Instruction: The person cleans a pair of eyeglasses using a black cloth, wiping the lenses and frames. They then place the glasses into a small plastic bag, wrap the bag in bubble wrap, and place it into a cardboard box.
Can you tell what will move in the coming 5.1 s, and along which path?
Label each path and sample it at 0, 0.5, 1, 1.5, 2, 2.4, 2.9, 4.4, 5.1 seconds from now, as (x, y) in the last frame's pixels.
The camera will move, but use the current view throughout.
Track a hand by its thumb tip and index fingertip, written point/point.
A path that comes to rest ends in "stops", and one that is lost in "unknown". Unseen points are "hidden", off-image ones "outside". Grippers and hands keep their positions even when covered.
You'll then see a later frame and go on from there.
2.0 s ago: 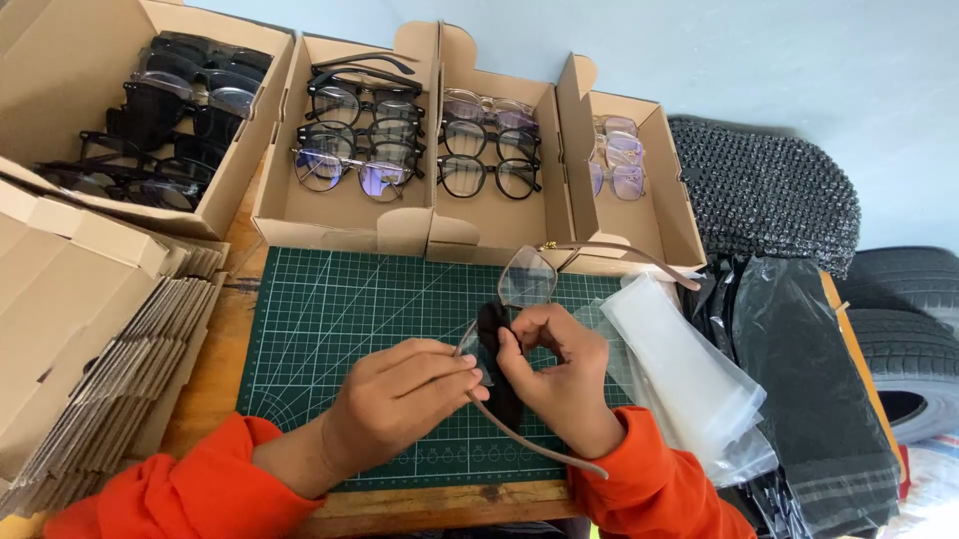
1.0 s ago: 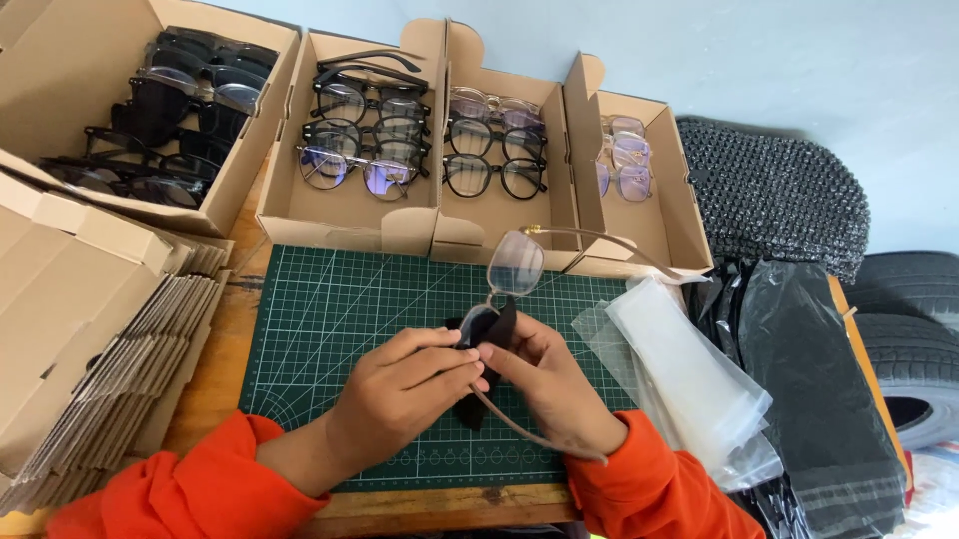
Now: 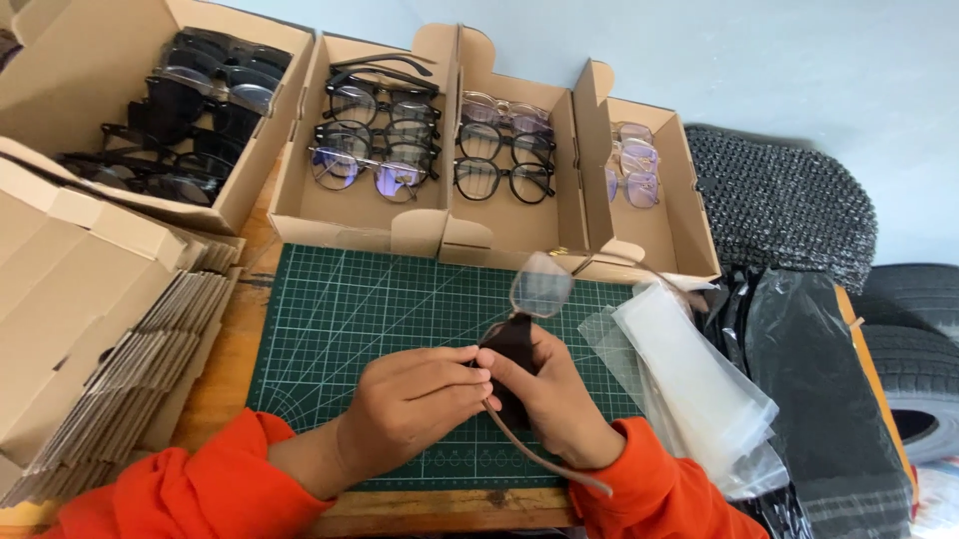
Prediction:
brown-framed eyeglasses with gold hinges: (517, 316) (529, 319) (529, 324) (527, 317) (499, 297) (497, 294) (518, 308) (533, 315) (508, 305)
black cleaning cloth: (509, 356) (511, 355) (511, 359) (512, 350) (508, 350) (503, 354) (501, 341) (513, 349) (502, 333)
left hand: (503, 403)/(486, 394) (493, 395)/(486, 379) (494, 400)/(482, 387) (492, 393)/(478, 383) (484, 377)/(472, 372) (481, 374)/(468, 373) (492, 388)/(481, 387) (507, 391)/(495, 388) (496, 384)/(490, 379)
right hand: (480, 350)/(483, 363) (481, 347)/(481, 355) (482, 349)/(485, 353) (494, 345)/(491, 341) (543, 328)/(518, 332) (516, 355)/(474, 319) (496, 344)/(495, 332) (508, 323)/(507, 362) (489, 344)/(482, 355)

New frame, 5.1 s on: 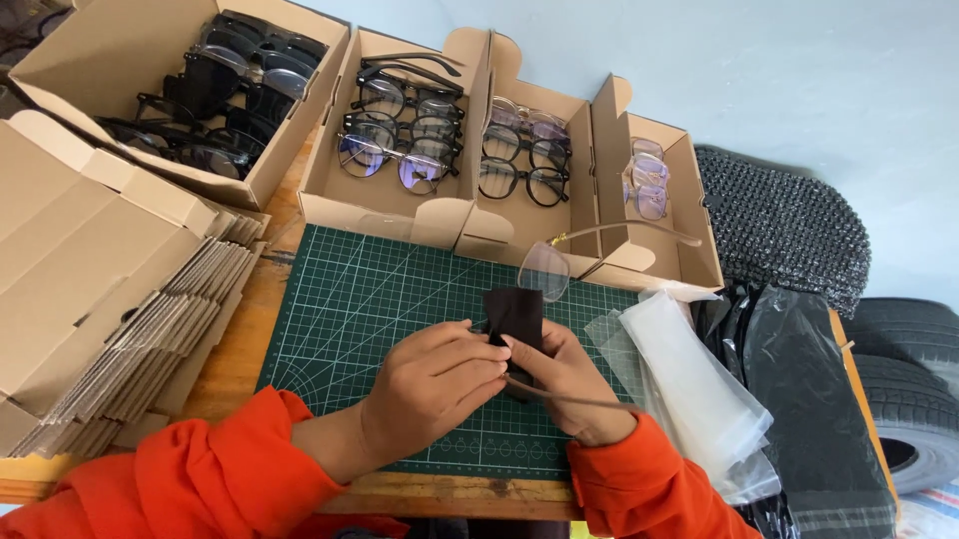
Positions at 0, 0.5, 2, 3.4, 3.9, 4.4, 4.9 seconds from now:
brown-framed eyeglasses with gold hinges: (524, 298) (532, 299) (543, 310) stops
left hand: (511, 372)/(506, 367) (512, 373)/(507, 365) (518, 392)/(514, 381) (516, 376)/(499, 372) (518, 382)/(503, 372) (520, 384)/(503, 374) (524, 393)/(506, 383)
right hand: (502, 336)/(494, 347) (501, 345)/(497, 338) (525, 323)/(516, 359) (515, 321)/(512, 356) (518, 323)/(515, 359) (518, 326)/(518, 348) (512, 329)/(528, 362)

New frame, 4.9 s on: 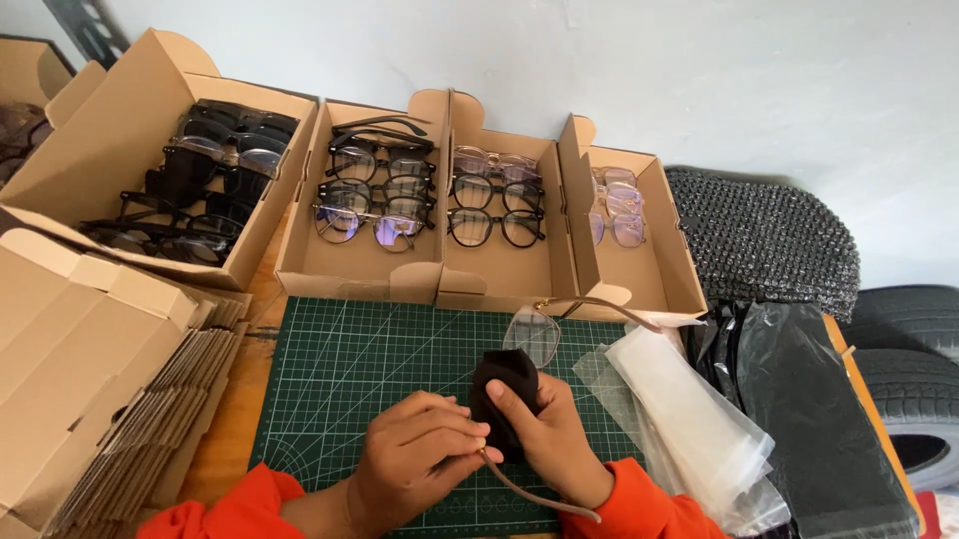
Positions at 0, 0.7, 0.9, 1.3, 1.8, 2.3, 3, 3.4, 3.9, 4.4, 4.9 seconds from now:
left hand: (502, 455)/(483, 448) (495, 443)/(474, 433) (499, 448)/(477, 438) (495, 447)/(480, 439) (494, 449)/(480, 440) (491, 450)/(479, 442) (491, 448)/(476, 440) (493, 451)/(477, 441) (489, 447)/(476, 439) stops
right hand: (491, 384)/(510, 416) (477, 399)/(476, 397) (484, 387)/(499, 413) (487, 384)/(508, 412) (488, 380)/(505, 422) (489, 382)/(502, 423) (480, 395)/(483, 407) (488, 383)/(496, 416) (478, 391)/(489, 413) (476, 401)/(492, 412) (472, 405)/(475, 405)

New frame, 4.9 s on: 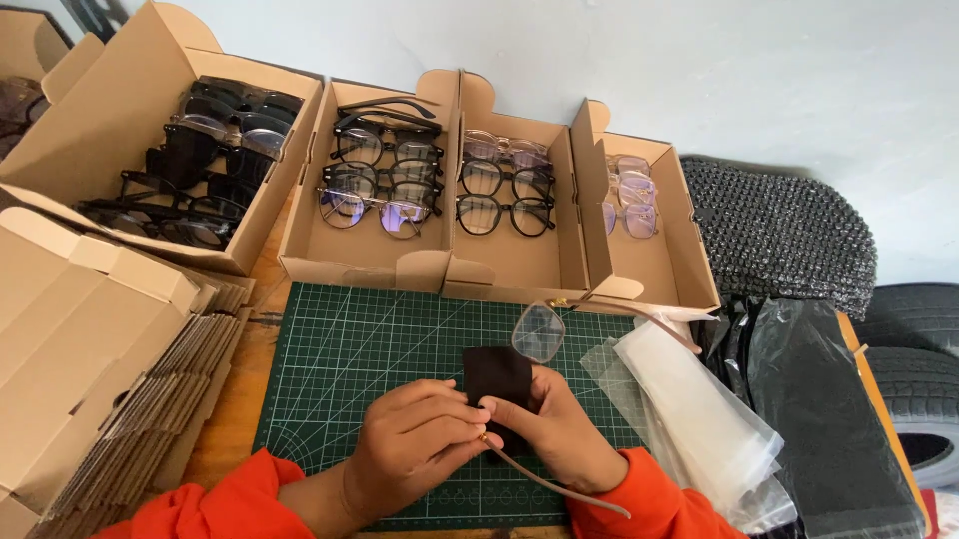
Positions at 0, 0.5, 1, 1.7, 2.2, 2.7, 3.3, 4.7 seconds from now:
brown-framed eyeglasses with gold hinges: (515, 356) (510, 356) (512, 362) (500, 381) (491, 456) (554, 445) (507, 355) (533, 375)
black cleaning cloth: (498, 386) (504, 391) (503, 394) (508, 417) (515, 476) (580, 440) (584, 370) (566, 349)
left hand: (493, 438)/(481, 432) (497, 441)/(479, 436) (495, 444)/(480, 436) (479, 451)/(468, 366) (437, 374)/(464, 340) (459, 460)/(474, 430) (427, 409)/(443, 394) (478, 436)/(480, 425)
right hand: (479, 398)/(481, 397) (493, 390)/(498, 409) (491, 382)/(490, 407) (500, 398)/(506, 447) (510, 461)/(517, 509) (555, 399)/(534, 467) (580, 315)/(551, 344) (580, 339)/(567, 308)

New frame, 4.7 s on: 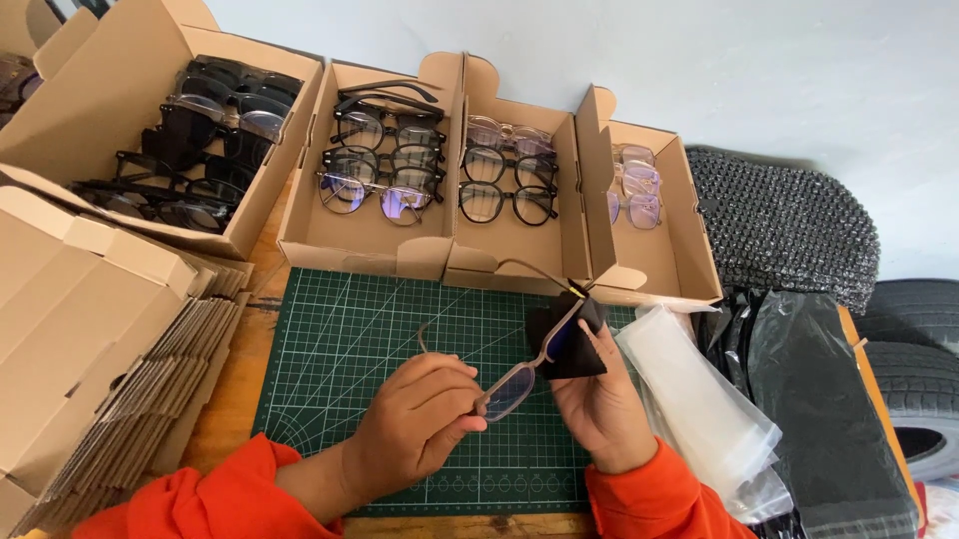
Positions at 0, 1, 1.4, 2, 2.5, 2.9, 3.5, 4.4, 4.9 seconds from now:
brown-framed eyeglasses with gold hinges: (535, 364) (521, 341) (520, 348) (537, 373) (550, 384) (541, 378) (546, 385) stops
black cleaning cloth: (568, 338) (552, 342) (553, 326) (567, 342) (586, 357) (571, 353) (558, 362) (570, 356) (567, 365)
left hand: (481, 423)/(482, 412) (467, 393)/(469, 390) (461, 408)/(466, 399) (468, 439)/(471, 409) (491, 449)/(486, 425) (488, 448)/(485, 425) (487, 450)/(483, 426) (493, 454)/(493, 426) (495, 449)/(491, 423)
right hand: (582, 328)/(570, 298) (610, 349)/(555, 288) (567, 378)/(555, 305) (586, 350)/(576, 337) (597, 341)/(610, 340) (632, 348)/(598, 336) (604, 351)/(623, 375) (574, 357)/(611, 295) (593, 335)/(611, 348)

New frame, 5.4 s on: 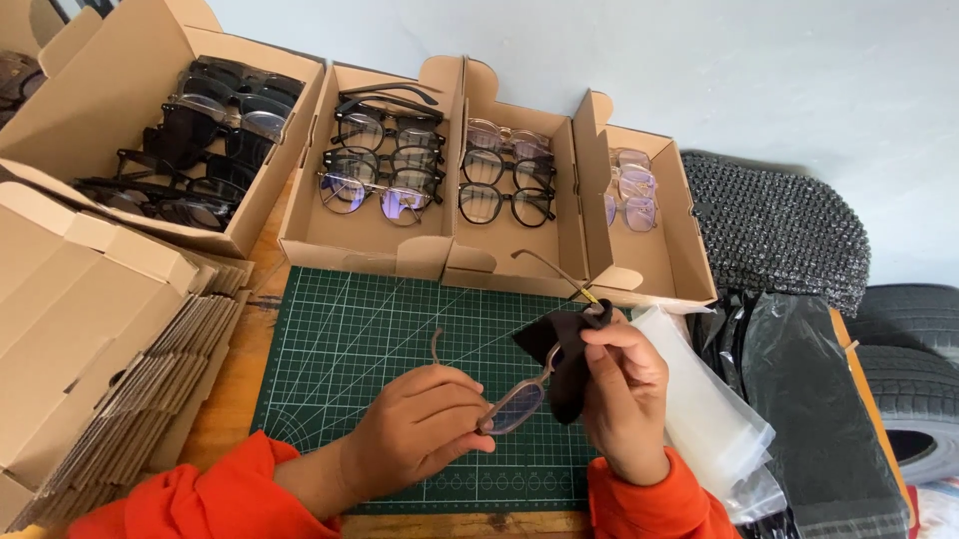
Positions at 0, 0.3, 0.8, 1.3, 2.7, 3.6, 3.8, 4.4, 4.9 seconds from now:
brown-framed eyeglasses with gold hinges: (547, 374) (550, 377) (545, 379) (548, 384) (550, 392) stops
black cleaning cloth: (563, 355) (571, 367) (556, 354) (578, 364) (580, 366) (587, 374) stops
left hand: (493, 444)/(491, 419) (491, 443)/(490, 420) (491, 451)/(487, 425) (492, 455)/(489, 428) (491, 461)/(482, 434) (492, 466)/(486, 435) stops
right hand: (596, 346)/(586, 340) (583, 350)/(613, 310) (568, 363)/(601, 279) (605, 335)/(596, 309) (590, 355)/(627, 287) (599, 361)/(600, 304) (606, 348)/(601, 307) (613, 336)/(600, 307) (610, 351)/(604, 313)

